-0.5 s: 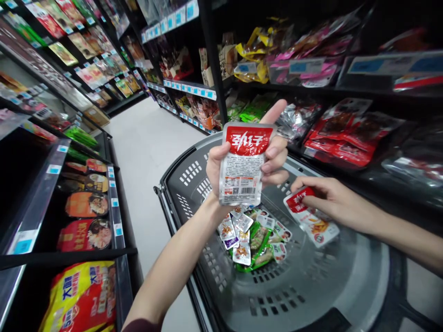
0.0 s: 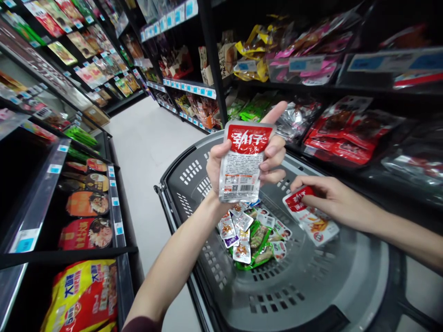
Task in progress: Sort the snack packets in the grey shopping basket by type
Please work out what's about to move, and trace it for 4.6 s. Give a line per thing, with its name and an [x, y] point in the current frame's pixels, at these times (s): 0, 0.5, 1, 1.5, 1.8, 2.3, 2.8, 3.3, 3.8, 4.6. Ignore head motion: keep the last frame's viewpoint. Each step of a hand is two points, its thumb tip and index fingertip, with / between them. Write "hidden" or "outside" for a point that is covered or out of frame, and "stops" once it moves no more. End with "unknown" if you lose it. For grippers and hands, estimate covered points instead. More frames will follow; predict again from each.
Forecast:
red and white snack packet: [244, 162] [244, 162] [242, 161] [242, 161] [243, 162] [243, 162] [243, 163] [244, 163] [249, 165] [262, 169]
red and white snack packet: [311, 217] [311, 217] [311, 217] [312, 219] [313, 220] [314, 220] [315, 220] [327, 230] [275, 217] [318, 204]
left hand: [222, 131]/[253, 125] [224, 127]/[257, 119] [221, 127]/[253, 118] [223, 127]/[256, 117] [222, 128]/[254, 120] [222, 131]/[247, 126] [224, 132]/[254, 125] [225, 132]/[255, 126] [231, 133]/[263, 128] [251, 136]/[308, 126]
right hand: [293, 196]/[294, 200] [293, 197]/[293, 200] [294, 199]/[294, 201] [295, 200]/[294, 202] [294, 201]/[294, 203] [296, 199]/[294, 200] [292, 198]/[292, 197] [298, 190]/[292, 192] [310, 217]/[286, 197] [321, 176]/[327, 174]

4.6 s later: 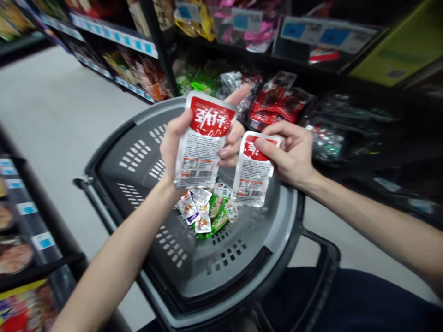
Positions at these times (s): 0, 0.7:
left hand: [185, 99]/[243, 89] [193, 93]/[267, 92]
right hand: [255, 142]/[261, 141] [263, 135]/[264, 137]

